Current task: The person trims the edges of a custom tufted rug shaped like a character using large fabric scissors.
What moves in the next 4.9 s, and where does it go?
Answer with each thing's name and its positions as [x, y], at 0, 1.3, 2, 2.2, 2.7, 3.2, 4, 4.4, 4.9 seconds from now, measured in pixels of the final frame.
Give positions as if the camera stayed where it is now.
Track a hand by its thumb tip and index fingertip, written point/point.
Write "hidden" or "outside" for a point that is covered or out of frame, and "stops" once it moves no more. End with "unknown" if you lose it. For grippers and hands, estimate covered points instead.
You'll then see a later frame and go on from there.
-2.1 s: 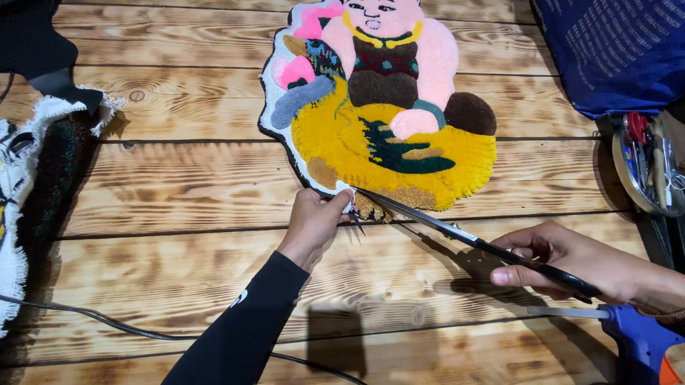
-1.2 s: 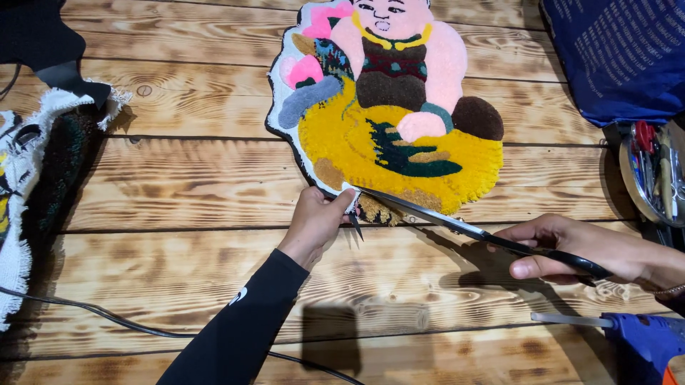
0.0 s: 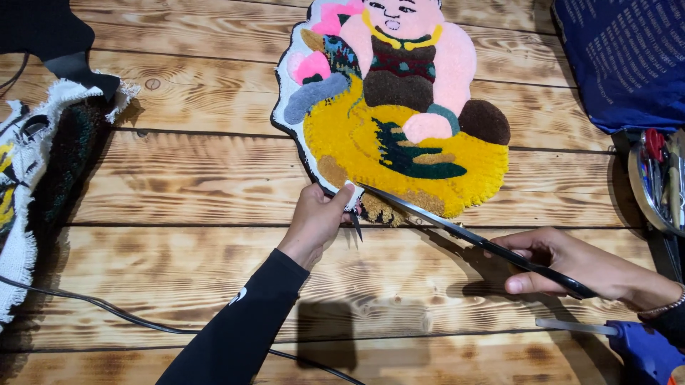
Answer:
large black fabric scissors: [471, 237] [459, 244] [458, 244] [458, 245] [466, 246] [464, 313] [469, 316] [468, 307] [464, 303]
tufted character rug: [395, 111] [394, 112] [396, 113] [396, 114] [396, 112] [415, 119] [428, 115] [429, 112] [431, 111]
left hand: [352, 186]/[356, 191] [353, 185]/[356, 191] [353, 185]/[356, 190] [354, 186]/[355, 191] [339, 171]/[340, 187] [372, 191]/[363, 196] [406, 186]/[395, 193] [407, 188]/[401, 194] [409, 186]/[415, 185]
right hand: [504, 289]/[482, 255] [479, 287]/[463, 262] [479, 289]/[462, 267] [482, 287]/[469, 276] [501, 303]/[480, 275] outside/[479, 361] outside/[472, 354] [488, 380]/[463, 343] [489, 371]/[462, 351]

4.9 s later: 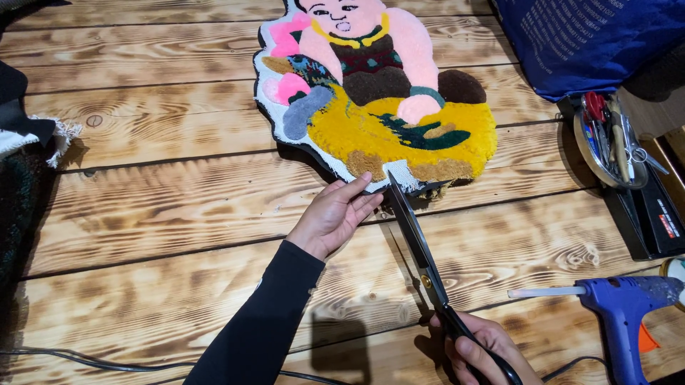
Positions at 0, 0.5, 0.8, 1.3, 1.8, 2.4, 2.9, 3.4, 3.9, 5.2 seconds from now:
large black fabric scissors: [431, 280] [433, 278] [436, 277] [439, 272] [435, 274] [419, 274] [398, 281] [372, 281] [372, 279] [386, 287]
left hand: [364, 176]/[371, 174] [363, 176]/[368, 178] [362, 177]/[369, 177] [359, 178]/[367, 176] [356, 178]/[363, 175] [357, 177]/[363, 174] [357, 177]/[363, 174] [358, 176]/[363, 174] [357, 177]/[363, 174] [347, 168]/[345, 169]
right hand: [459, 341]/[435, 327] [453, 340]/[438, 324] [465, 339]/[441, 321] [473, 327]/[449, 318] [475, 332]/[444, 317] [449, 331]/[421, 320] [414, 340]/[395, 326] [366, 334]/[356, 333] [361, 331]/[356, 328] [376, 348]/[378, 340]

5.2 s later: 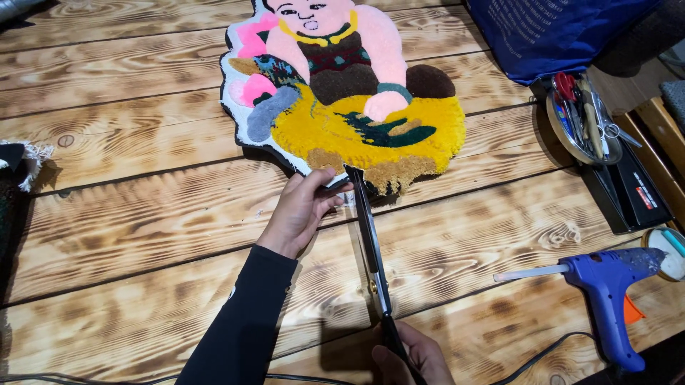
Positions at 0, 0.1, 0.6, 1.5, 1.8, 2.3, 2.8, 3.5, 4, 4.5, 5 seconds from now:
large black fabric scissors: [380, 287] [385, 282] [401, 277] [464, 238] [444, 231] [442, 222] [440, 210] [464, 211] [388, 198] [344, 203] [408, 206]
tufted character rug: [345, 96] [342, 97] [343, 100] [342, 107] [344, 106] [342, 106] [341, 107] [342, 117] [342, 117] [342, 117] [350, 132]
small white backing fabric scrap: hidden [343, 207] [343, 207] [343, 207] [343, 207] [343, 207] [343, 207] [241, 208] [134, 209] hidden hidden
left hand: [329, 171]/[328, 172] [340, 183]/[342, 170] [338, 178]/[342, 177] [328, 180]/[331, 175] [328, 180]/[332, 178] [325, 177]/[329, 175] [327, 175]/[332, 174] [336, 217]/[338, 214] [145, 212]/[124, 189] outside [301, 218]/[287, 238]
right hand: [374, 349]/[375, 340] [383, 345]/[383, 333] [396, 342]/[397, 322] [485, 314]/[505, 274] [474, 300]/[490, 269] [459, 290]/[486, 257] [465, 278]/[492, 248] [487, 284]/[513, 248] [409, 269]/[425, 234] [360, 263]/[374, 227] [431, 261]/[431, 216]

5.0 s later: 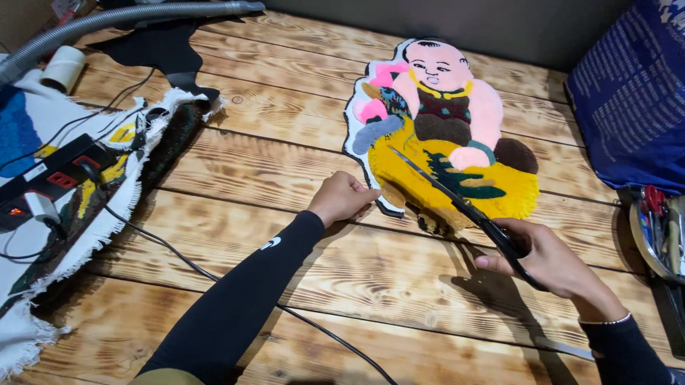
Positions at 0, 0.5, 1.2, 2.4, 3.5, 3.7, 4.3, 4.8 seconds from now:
large black fabric scissors: [471, 212] [515, 222] [496, 217] [493, 200] [505, 211] [503, 219] [491, 225] [483, 222]
tufted character rug: [441, 139] [435, 129] [431, 122] stops
left hand: [379, 193]/[362, 206] [390, 197]/[372, 185] [393, 182]/[377, 171] [397, 177]/[383, 164] [401, 176]/[386, 163] stops
right hand: [478, 260]/[488, 229] [544, 256]/[537, 231] [524, 258]/[514, 224] [519, 247]/[515, 196] [536, 263]/[525, 214] [537, 271]/[523, 225] [509, 271]/[511, 235] [497, 267]/[499, 228]

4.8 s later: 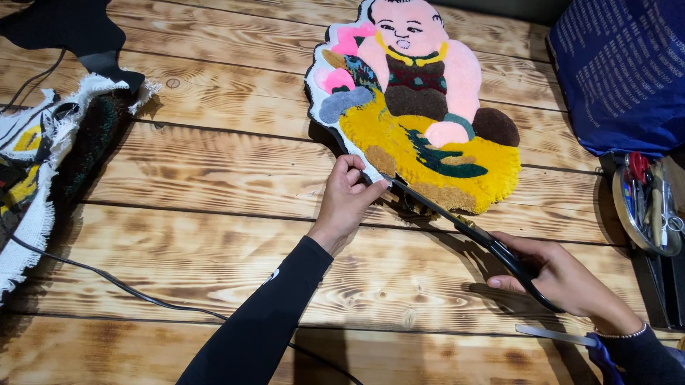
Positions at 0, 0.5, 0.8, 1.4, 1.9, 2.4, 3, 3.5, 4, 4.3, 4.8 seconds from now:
large black fabric scissors: [471, 230] [468, 237] [463, 236] [481, 241] [493, 245] [503, 247] [520, 247] [537, 252] [540, 252] [536, 254] [534, 259]
tufted character rug: [412, 115] [416, 116] [416, 115] [426, 115] [426, 116] [433, 116] [438, 115] [445, 117] [449, 115] stops
left hand: [384, 184]/[366, 169] [377, 177]/[365, 169] [378, 173]/[368, 164] [402, 183]/[390, 157] [402, 189]/[391, 159] [404, 180]/[402, 170] [423, 179]/[410, 153] [442, 185]/[428, 156] [453, 183]/[438, 153] stops
right hand: [488, 282]/[488, 234] [487, 300]/[487, 243] [479, 300]/[483, 246] [495, 302]/[502, 252] [509, 313]/[516, 256] [515, 315]/[525, 257] [534, 315]/[550, 259] [548, 330]/[565, 272] [556, 321]/[568, 265] [542, 325]/[561, 267] [543, 323]/[554, 275]

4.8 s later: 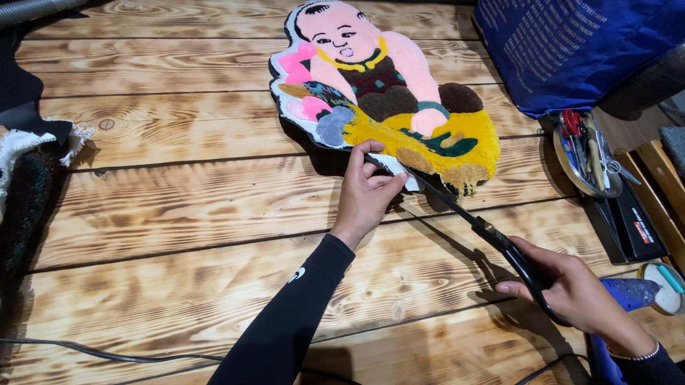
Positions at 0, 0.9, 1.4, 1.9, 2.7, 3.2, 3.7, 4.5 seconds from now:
large black fabric scissors: [486, 230] [502, 235] [503, 237] [497, 237] [499, 236] [498, 233] [499, 226] [502, 220]
left hand: [404, 175]/[384, 147] [416, 179]/[388, 142] [419, 180]/[387, 138] [419, 182]/[378, 136] [420, 183]/[376, 134] [417, 185]/[371, 128] [416, 187]/[371, 129] [398, 173]/[356, 128]
right hand: [504, 288]/[506, 241] [513, 302]/[532, 254] [516, 300]/[530, 247] [506, 301]/[523, 248] [508, 299]/[523, 245] [514, 299]/[527, 247] [521, 285]/[523, 237] [524, 272]/[517, 223]

